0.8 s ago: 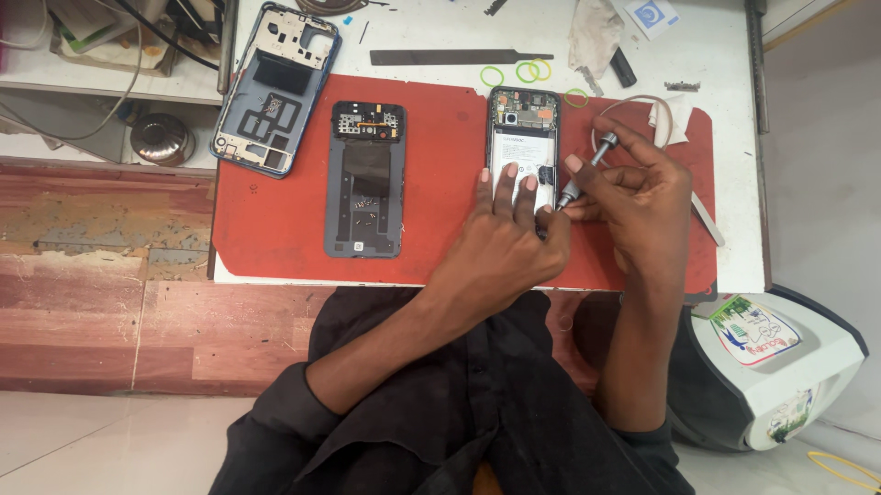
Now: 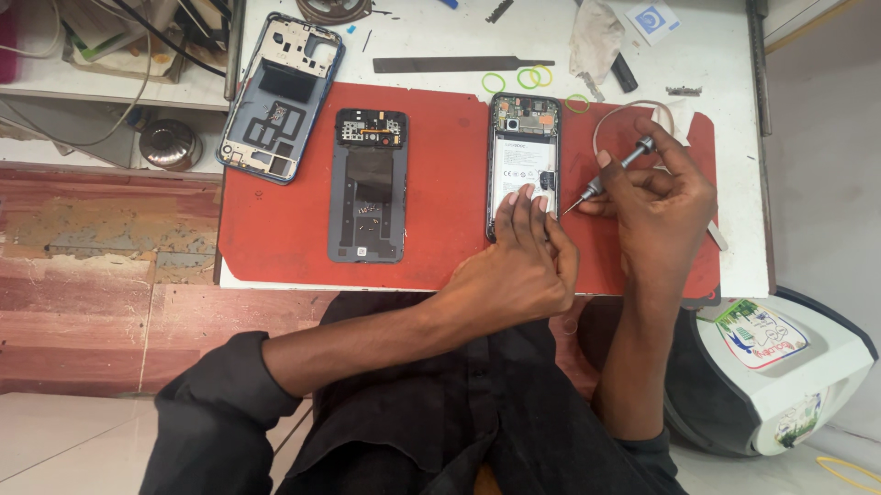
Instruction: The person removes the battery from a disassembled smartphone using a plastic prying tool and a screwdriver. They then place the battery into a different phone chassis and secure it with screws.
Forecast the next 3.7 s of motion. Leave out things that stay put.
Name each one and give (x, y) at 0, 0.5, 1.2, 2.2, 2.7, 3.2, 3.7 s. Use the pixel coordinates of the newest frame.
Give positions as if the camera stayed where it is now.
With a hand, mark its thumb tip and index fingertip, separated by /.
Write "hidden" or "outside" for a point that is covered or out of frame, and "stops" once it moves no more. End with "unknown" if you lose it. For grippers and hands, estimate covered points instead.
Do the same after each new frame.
silver precision screwdriver: (610, 173) (612, 172) (610, 172) (597, 195) (591, 177) stops
left hand: (539, 244)/(536, 215) (537, 239)/(546, 215) (523, 248)/(563, 200) (533, 242)/(548, 214) (520, 243)/(549, 183) (516, 250)/(533, 200) (514, 253)/(531, 207)
right hand: (605, 158)/(638, 122) (607, 157)/(638, 124) (602, 158)/(631, 125) (598, 187)/(628, 157) (537, 253)/(546, 245) (570, 252)/(550, 226) (599, 233)/(548, 214)

